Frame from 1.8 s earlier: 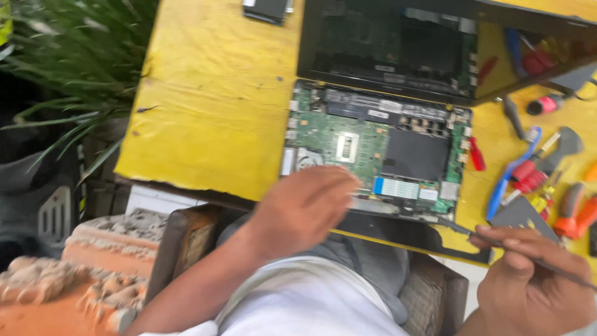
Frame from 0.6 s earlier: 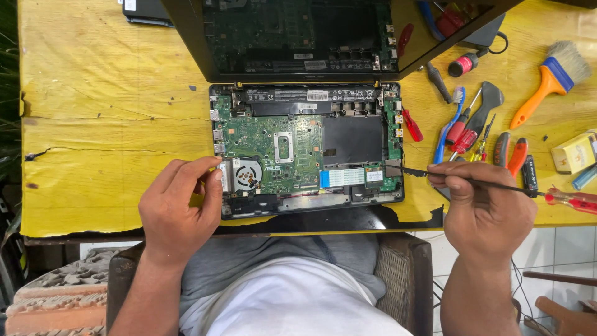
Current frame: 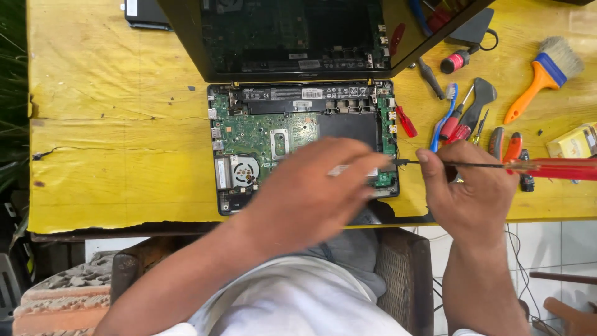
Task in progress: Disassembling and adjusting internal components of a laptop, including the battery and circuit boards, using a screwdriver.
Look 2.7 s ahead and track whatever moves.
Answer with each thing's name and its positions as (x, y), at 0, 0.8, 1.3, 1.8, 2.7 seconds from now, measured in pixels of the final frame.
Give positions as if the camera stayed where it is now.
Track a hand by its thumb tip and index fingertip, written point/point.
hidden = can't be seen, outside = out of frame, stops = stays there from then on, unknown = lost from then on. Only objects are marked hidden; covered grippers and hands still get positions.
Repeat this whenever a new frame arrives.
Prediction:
long screwdriver with red handle: (499, 166) (495, 162) (485, 155) (494, 150) (490, 165)
left hand: (370, 188)/(384, 160) (495, 176)/(513, 160) (484, 172)/(492, 164) (475, 154)/(492, 162) (485, 178)/(490, 185)
right hand: (421, 148)/(438, 171) (450, 160)/(457, 166) (447, 157)/(453, 174) (436, 151)/(441, 148) (434, 165)/(444, 159)

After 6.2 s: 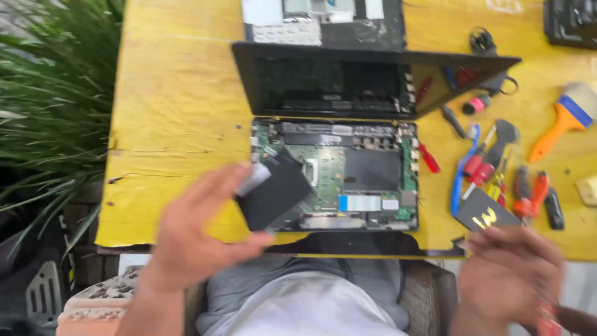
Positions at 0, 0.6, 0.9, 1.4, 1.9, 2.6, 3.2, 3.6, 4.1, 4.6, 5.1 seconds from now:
long screwdriver with red handle: (539, 285) (472, 245) (468, 233) (437, 186) (434, 177) (424, 173) (416, 174) (409, 179) (456, 200) (529, 207) (552, 238)
black drive caddy with white label: (274, 190) (380, 174) (384, 174) (386, 174) (381, 171) (377, 170) stops
left hand: (266, 232)/(244, 169) (362, 202)/(373, 157) (361, 201)/(375, 158) (366, 202)/(379, 157) (345, 192)/(343, 175) (351, 210)/(349, 191) (353, 209)/(350, 192) (354, 209)/(350, 192) (340, 217)/(341, 200) (222, 147)/(211, 133) (218, 131)/(216, 131)
right hand: (544, 292)/(526, 234) (454, 226)/(448, 214) (447, 220)/(442, 208) (411, 180)/(418, 171) (412, 173)/(415, 169) (405, 168)/(405, 167) (402, 168)/(401, 166) (399, 169)/(398, 167) (451, 182)/(448, 167) (554, 246)/(539, 201) (583, 258)/(547, 227)

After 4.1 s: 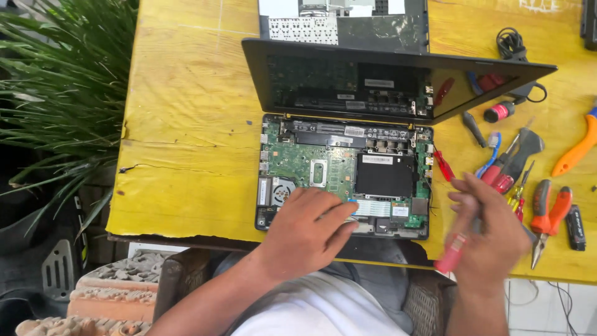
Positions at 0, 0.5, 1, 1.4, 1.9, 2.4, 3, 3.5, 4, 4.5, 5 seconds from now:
long screwdriver with red handle: (474, 213) (554, 227) (577, 262) (554, 282) (527, 287) (527, 288) (560, 199) (543, 152) (524, 151) (499, 135) (512, 138)
left hand: (349, 223)/(352, 206) (234, 144)/(224, 129) (231, 127)/(228, 127) (302, 199)/(300, 199) (351, 228)/(348, 222) (353, 229)/(357, 226) (301, 198)/(300, 178) (273, 185)/(274, 171) (275, 186)/(280, 174) (434, 163)/(433, 157) (446, 166)/(455, 152)
right hand: (470, 194)/(467, 178) (579, 272)/(565, 221) outside/(571, 248) (526, 272)/(504, 252) (479, 279)/(454, 258) (466, 270)/(446, 254) (515, 180)/(487, 181) (475, 146)/(459, 156) (449, 148)/(455, 155) (435, 135)/(460, 148) (455, 139)/(470, 141)

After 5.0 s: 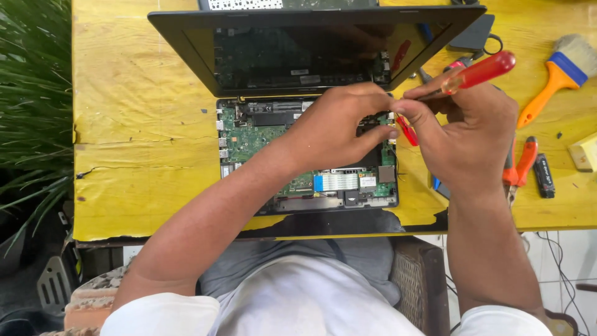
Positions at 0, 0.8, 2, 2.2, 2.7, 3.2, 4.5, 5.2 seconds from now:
long screwdriver with red handle: (446, 88) (431, 73) (456, 204) (458, 205) (430, 204) (422, 209) hidden (424, 200)
left hand: (393, 127)/(400, 112) (389, 105)/(399, 112) (222, 103)/(229, 92) (223, 103)/(231, 93) (223, 100)/(230, 94) (221, 99)/(226, 94) (237, 121)/(226, 87) (221, 104)/(221, 102)
right hand: (393, 97)/(409, 98) (398, 89)/(415, 89) (452, 199)/(460, 201) (440, 199)/(441, 200) (433, 203)/(432, 200) (427, 207)/(427, 202) (439, 219)/(436, 207) (422, 202)/(421, 196)

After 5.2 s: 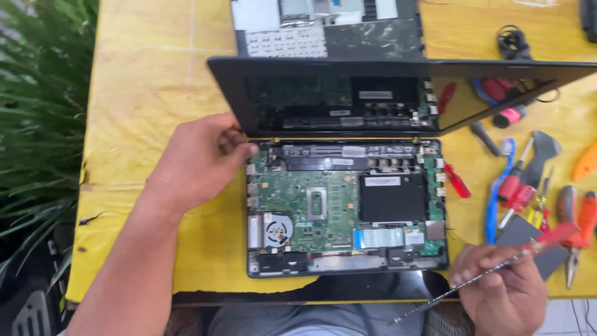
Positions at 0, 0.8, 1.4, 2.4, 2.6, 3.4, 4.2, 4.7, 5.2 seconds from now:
long screwdriver with red handle: (490, 271) (515, 263) (518, 261) (553, 329) (515, 283) (499, 254) (500, 217) stops
left hand: (254, 149)/(254, 146) (201, 117)/(203, 120) (345, 206)/(341, 208) (279, 238)/(283, 229) (271, 240)/(276, 228) (276, 242)/(277, 227) (437, 212)/(436, 198) (443, 217)/(440, 195) (440, 203)/(436, 204)
right hand: (490, 275)/(485, 265) (529, 268)/(504, 261) (535, 261)/(511, 256) (554, 312)/(541, 295) (512, 293)/(506, 276) (523, 284)/(498, 253) (460, 250)/(464, 233) (469, 239)/(474, 228) (471, 236)/(471, 226)

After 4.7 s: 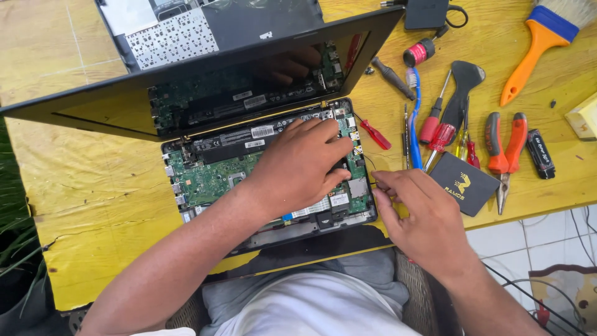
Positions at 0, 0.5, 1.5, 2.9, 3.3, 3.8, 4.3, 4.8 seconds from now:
thin black antenna wire: (370, 164) (347, 169) (341, 168) (343, 161) (341, 159) stops
left hand: (348, 173)/(341, 154) (330, 164)/(331, 165) (331, 177)/(333, 161) (332, 177)/(332, 156) stops
right hand: (374, 190)/(374, 179) (366, 188)/(363, 179) (350, 189)/(337, 183) (351, 178)/(349, 173) (348, 179)/(344, 171) (343, 176)/(338, 170) stops

